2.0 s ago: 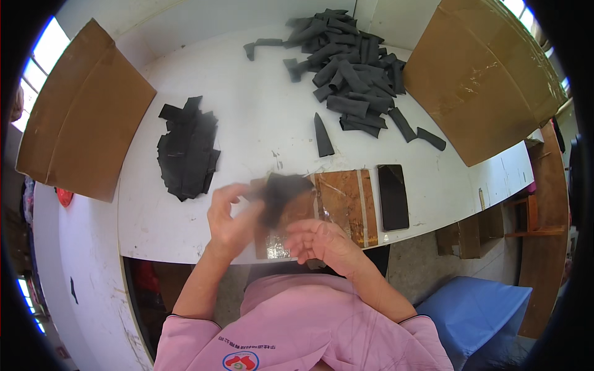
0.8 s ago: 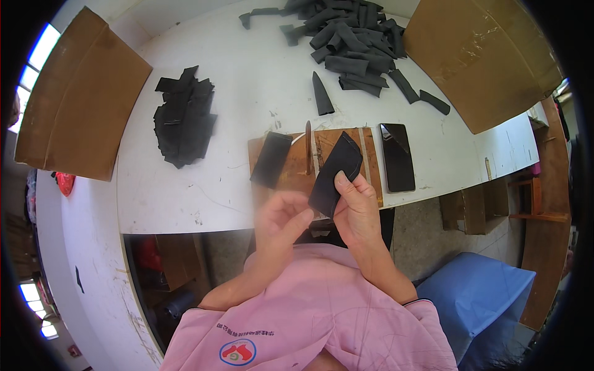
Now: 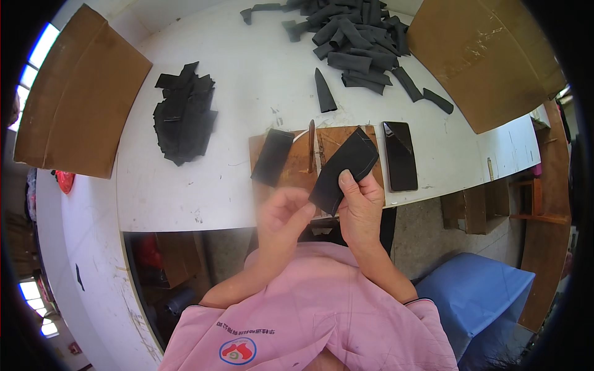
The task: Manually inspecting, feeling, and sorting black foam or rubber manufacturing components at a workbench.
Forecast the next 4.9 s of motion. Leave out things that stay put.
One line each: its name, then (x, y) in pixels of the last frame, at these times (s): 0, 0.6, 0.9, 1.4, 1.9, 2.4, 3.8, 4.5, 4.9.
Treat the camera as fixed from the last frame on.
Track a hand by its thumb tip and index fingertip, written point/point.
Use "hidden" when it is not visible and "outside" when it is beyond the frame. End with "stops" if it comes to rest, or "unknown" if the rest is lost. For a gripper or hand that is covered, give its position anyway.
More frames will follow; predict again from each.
black fabric sleeve piece: (343, 171) (342, 170) (336, 169) (319, 182) (309, 178) (316, 187) (317, 156) (308, 144) (295, 134)
left hand: (311, 207)/(309, 200) (309, 205)/(309, 198) (308, 198)/(306, 193) (317, 198)/(313, 195) (305, 191)/(302, 176) (309, 200)/(308, 181) (296, 140)/(306, 100) (294, 146)/(287, 118) (285, 141)/(288, 138)
right hand: (347, 172)/(339, 164) (346, 172)/(340, 163) (335, 178)/(329, 171) (318, 204)/(329, 198) (324, 188)/(324, 181) (327, 182)/(325, 190) (319, 116)/(324, 134) (316, 134)/(316, 147) (308, 157)/(326, 145)

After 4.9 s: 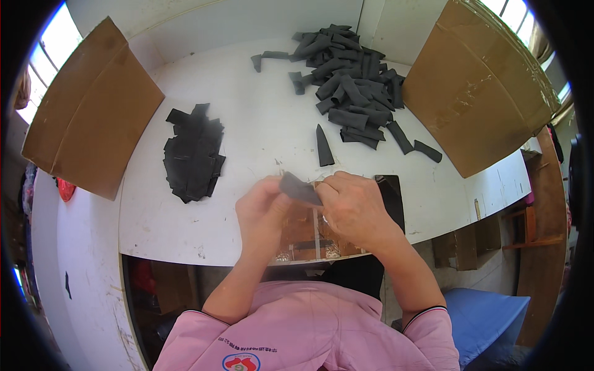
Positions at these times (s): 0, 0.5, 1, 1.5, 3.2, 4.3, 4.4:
black fabric sleeve piece: (300, 189) (323, 194) (317, 204) (337, 207) (341, 138) stops
black fabric sleeve piece: (274, 202) (274, 202) (274, 202) (274, 202) (280, 220) (314, 239) (314, 239)
left hand: (293, 197)/(295, 195) (332, 205)/(332, 197) (315, 197)/(326, 191) (338, 213)/(334, 208) (270, 222)/(276, 220) (297, 247)/(299, 245) unknown
right hand: (310, 209)/(325, 200) (319, 207)/(327, 217) (311, 214)/(316, 203) (315, 216)/(314, 207) (298, 251)/(304, 242) unknown

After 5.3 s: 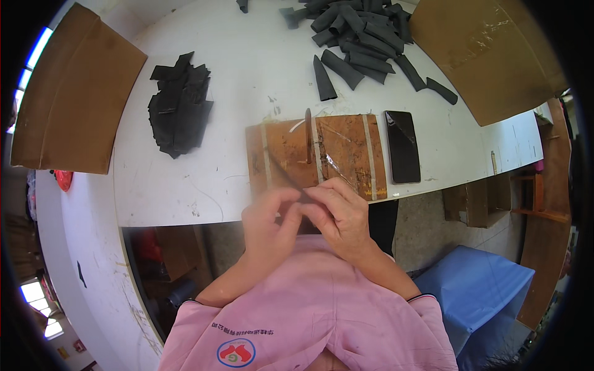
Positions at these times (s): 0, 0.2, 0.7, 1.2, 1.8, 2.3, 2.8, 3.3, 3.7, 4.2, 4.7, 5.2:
black fabric sleeve piece: (291, 181) (284, 169) (297, 163) (307, 192) (301, 184) (284, 253) (298, 119) (327, 137) (294, 132) (327, 133) (310, 137) (308, 135)
left hand: (300, 207)/(299, 198) (286, 192)/(285, 188) (287, 188)/(279, 173) (300, 207)/(298, 167) (296, 180)/(298, 169) (286, 238)/(302, 187) (268, 119)/(295, 95) (302, 137)/(306, 114) (269, 119)/(284, 103) (307, 139)/(309, 124) (294, 139)/(295, 135) (313, 141)/(323, 131)
right hand: (304, 209)/(311, 193) (305, 198)/(306, 189) (307, 192)/(308, 198) (311, 178)/(312, 184) (316, 181)/(321, 181) (300, 241)/(313, 232) (322, 104)/(326, 120) (324, 112)/(327, 129) (312, 115)/(317, 129) (335, 113)/(332, 122) (303, 154)/(320, 151) (306, 153)/(316, 151)

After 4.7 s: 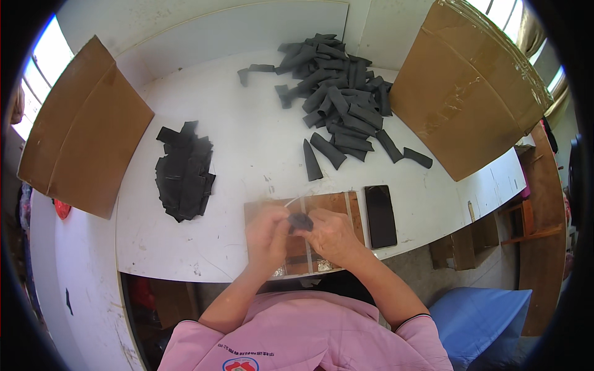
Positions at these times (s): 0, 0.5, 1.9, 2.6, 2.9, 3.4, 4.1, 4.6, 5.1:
black fabric sleeve piece: (300, 222) (298, 223) (288, 219) (324, 197) (361, 111) stops
stack of flat black fabric pieces: hidden hidden hidden hidden hidden hidden (174, 171) (174, 171) (193, 171)
left hand: (287, 221)/(288, 218) (302, 229)/(309, 220) (274, 208)/(279, 203) (276, 213)/(277, 203) outside/(340, 353) (216, 186)/(216, 185) (186, 200)/(184, 196) (184, 222)/(175, 204) (187, 188)/(179, 182)
right hand: (294, 233)/(308, 231) (297, 232)/(305, 230) (294, 237)/(310, 235) (315, 224)/(321, 225) (340, 158)/(329, 176) (317, 224)/(317, 224) stops

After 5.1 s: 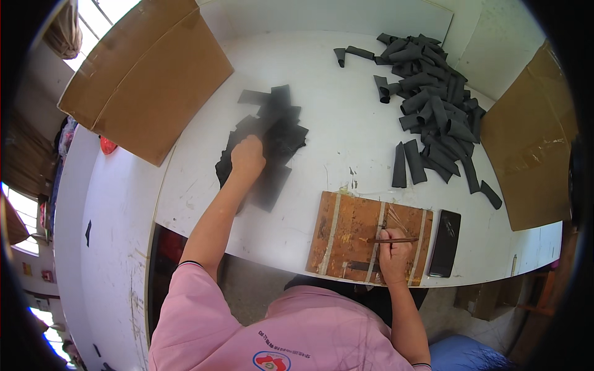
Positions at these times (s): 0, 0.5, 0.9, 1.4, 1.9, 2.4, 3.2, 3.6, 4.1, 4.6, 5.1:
stack of flat black fabric pieces: (271, 139) (267, 148) (345, 202) stops
black fabric sleeve piece: hidden hidden hidden (332, 223) (339, 249) (399, 272) (369, 273) (362, 244) (359, 268) (373, 282) (405, 248)
left hand: (258, 155)/(250, 146) (233, 142)/(241, 128) (318, 218)/(342, 218) (332, 235)/(318, 230) (333, 243)/(336, 243) (364, 305)/(365, 282) (357, 281)/(357, 276) (359, 274)/(361, 269) (348, 262)/(356, 251) (370, 298)/(381, 277) (386, 248)/(423, 209)
right hand: (383, 234)/(385, 237) (383, 235)/(385, 239) (380, 232)/(382, 235) (380, 232)/(381, 235) (384, 255)/(384, 257) (400, 265)/(394, 266) (388, 272)/(396, 272) (372, 274)/(374, 267) (377, 271)/(372, 272) (385, 275)/(384, 279) (425, 224)/(420, 235)

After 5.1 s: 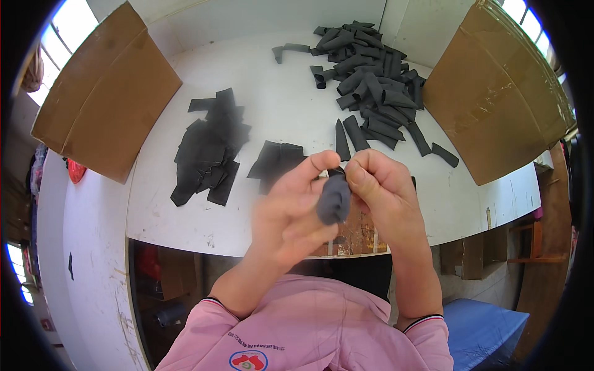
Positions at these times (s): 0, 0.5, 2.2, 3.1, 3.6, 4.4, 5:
black fabric sleeve piece: (333, 198) (329, 200) (330, 193) (334, 198) (321, 198) (317, 200) (408, 72)
left hand: (309, 198)/(339, 156) (315, 196)/(327, 155) (347, 200)/(341, 194) (337, 191)/(335, 187) (305, 179)/(311, 180) (297, 183)/(295, 188) (310, 218)/(305, 203)
right hand: (348, 171)/(349, 185) (336, 173)/(338, 189) (332, 205)/(334, 201) (326, 211)/(339, 205) (325, 211)/(338, 210) (325, 214)/(341, 214) (379, 102)/(373, 122)

